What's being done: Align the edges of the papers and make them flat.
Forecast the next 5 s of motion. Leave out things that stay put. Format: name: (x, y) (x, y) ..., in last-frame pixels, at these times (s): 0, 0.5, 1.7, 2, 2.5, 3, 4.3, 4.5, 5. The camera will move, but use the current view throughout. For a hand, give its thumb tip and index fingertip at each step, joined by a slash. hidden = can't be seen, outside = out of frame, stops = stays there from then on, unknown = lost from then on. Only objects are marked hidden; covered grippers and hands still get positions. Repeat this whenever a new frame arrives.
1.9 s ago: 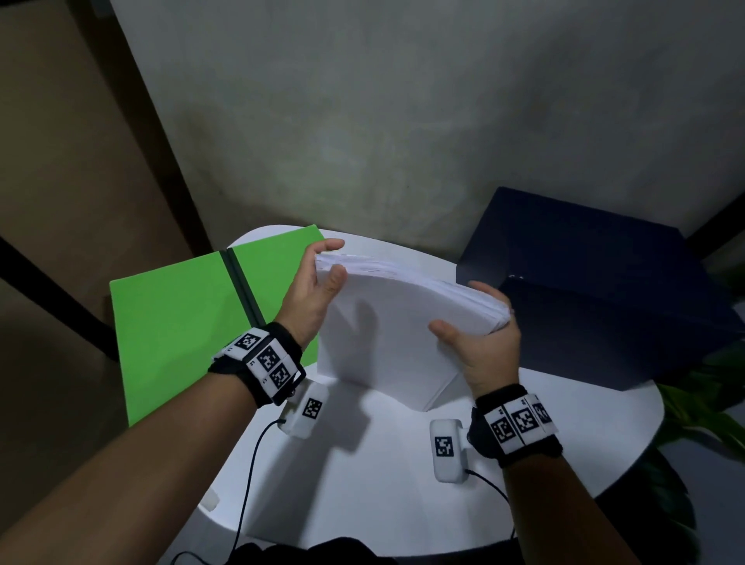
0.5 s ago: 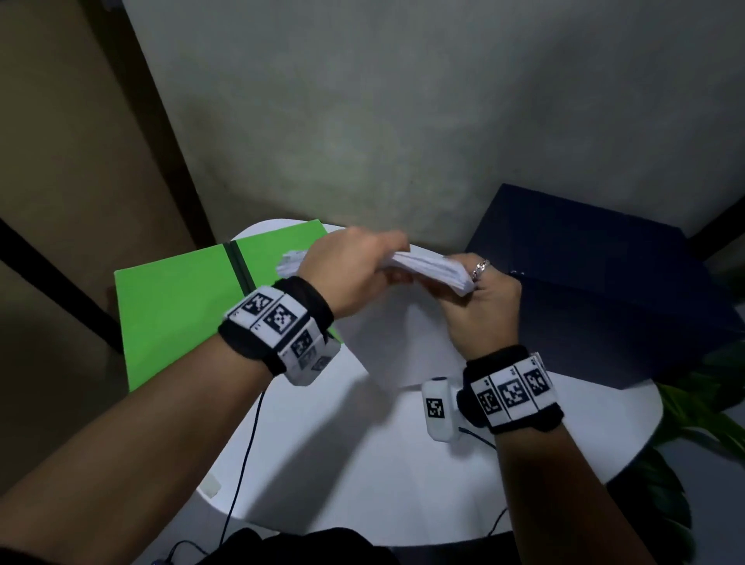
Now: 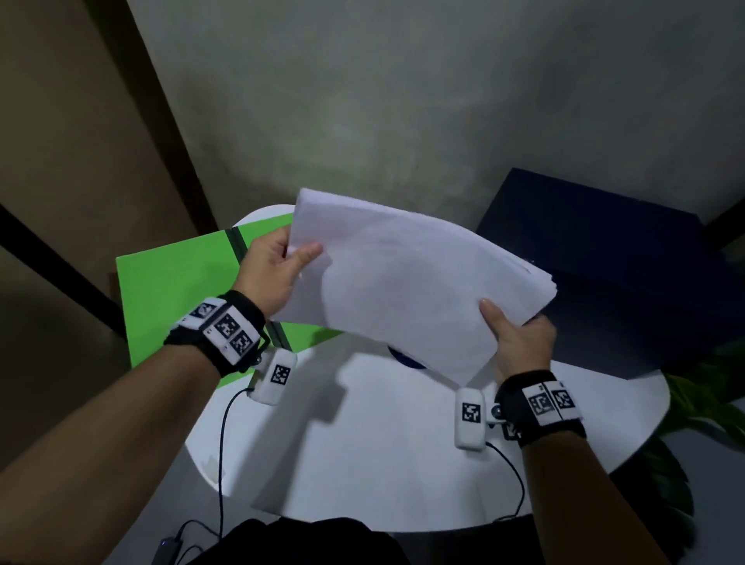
stack of white papers: (407, 285) (400, 342) (405, 345) (409, 347) (406, 359) (433, 269) (409, 327) stops
left hand: (317, 246)/(320, 236) (321, 307)/(323, 296) (358, 290)/(361, 291) (368, 312)/(365, 293) (368, 338)/(365, 315) (365, 275)/(371, 262) (346, 259)/(368, 231) (344, 226)/(359, 221) (383, 303)/(367, 265)
right hand: (485, 301)/(497, 293) (482, 346)/(496, 337) (464, 347)/(468, 318) (466, 347)/(470, 330) (457, 360)/(461, 354) (479, 308)/(523, 276) (442, 328)/(464, 313) (446, 325)/(462, 314) (444, 317)/(474, 291)

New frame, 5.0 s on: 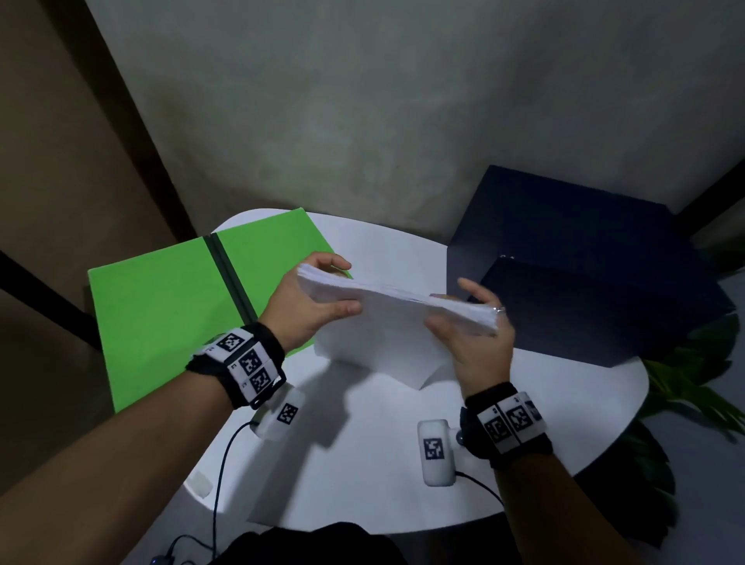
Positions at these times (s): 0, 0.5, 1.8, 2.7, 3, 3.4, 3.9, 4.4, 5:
stack of white papers: (390, 328) (385, 318) (379, 333) (381, 349) (380, 350) (377, 350) (381, 349) (377, 347) (366, 295)
left hand: (365, 306)/(347, 269) (351, 283)/(333, 264) (314, 345)/(306, 325) (286, 301)/(290, 287) (312, 313)/(309, 292) (310, 334)/(318, 310) (318, 332)/(340, 309) (313, 323)/(328, 308) (311, 261)/(244, 195)
right hand: (426, 318)/(455, 290) (423, 324)/(439, 316) (435, 362)/(448, 359) (476, 349)/(480, 335) (453, 356)/(464, 335) (458, 356)/(452, 330) (468, 355)/(452, 315) (455, 346)/(446, 321) (420, 298)/(425, 295)

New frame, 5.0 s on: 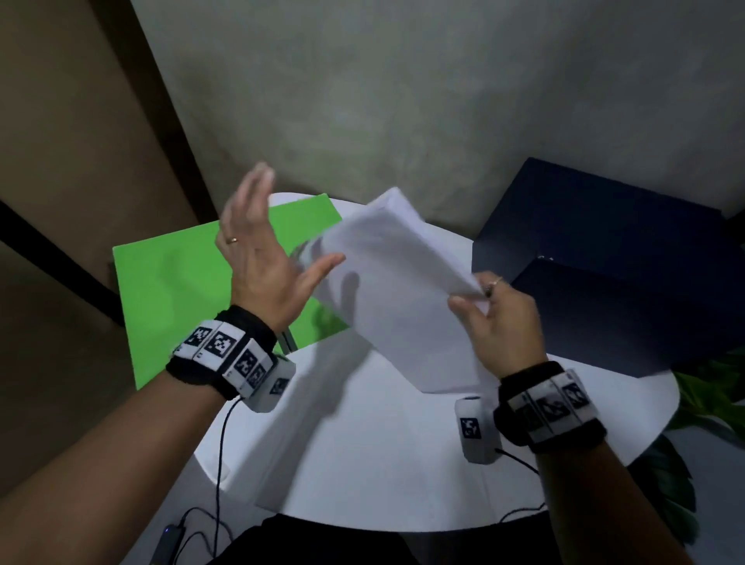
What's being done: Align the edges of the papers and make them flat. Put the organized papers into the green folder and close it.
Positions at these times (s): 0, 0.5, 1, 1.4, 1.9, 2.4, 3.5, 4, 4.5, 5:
stack of white papers: (396, 291) (420, 297) (426, 325) (395, 369) (385, 389) (377, 371) (375, 361) (365, 361) (360, 360) hidden
green folder: (219, 274) (219, 274) (219, 274) (219, 274) (219, 274) (251, 271) (284, 344) (295, 344) (309, 345) (396, 390)
left hand: (343, 253)/(279, 180) (378, 299)/(362, 269) (378, 327)/(367, 300) (366, 345)/(356, 339) (343, 363)/(331, 356) (317, 344)/(312, 333) (200, 311)/(190, 267) (210, 287)/(221, 250) (282, 331)/(302, 273) (389, 403)/(398, 351)
right hand: (454, 298)/(459, 294) (455, 334)/(471, 317) (447, 348)/(465, 335) (442, 359)/(451, 352) (431, 389)/(428, 376) (419, 375)/(422, 357) (421, 370)/(423, 360) (409, 373)/(436, 354) (412, 374)/(427, 361) (430, 382)/(420, 381)

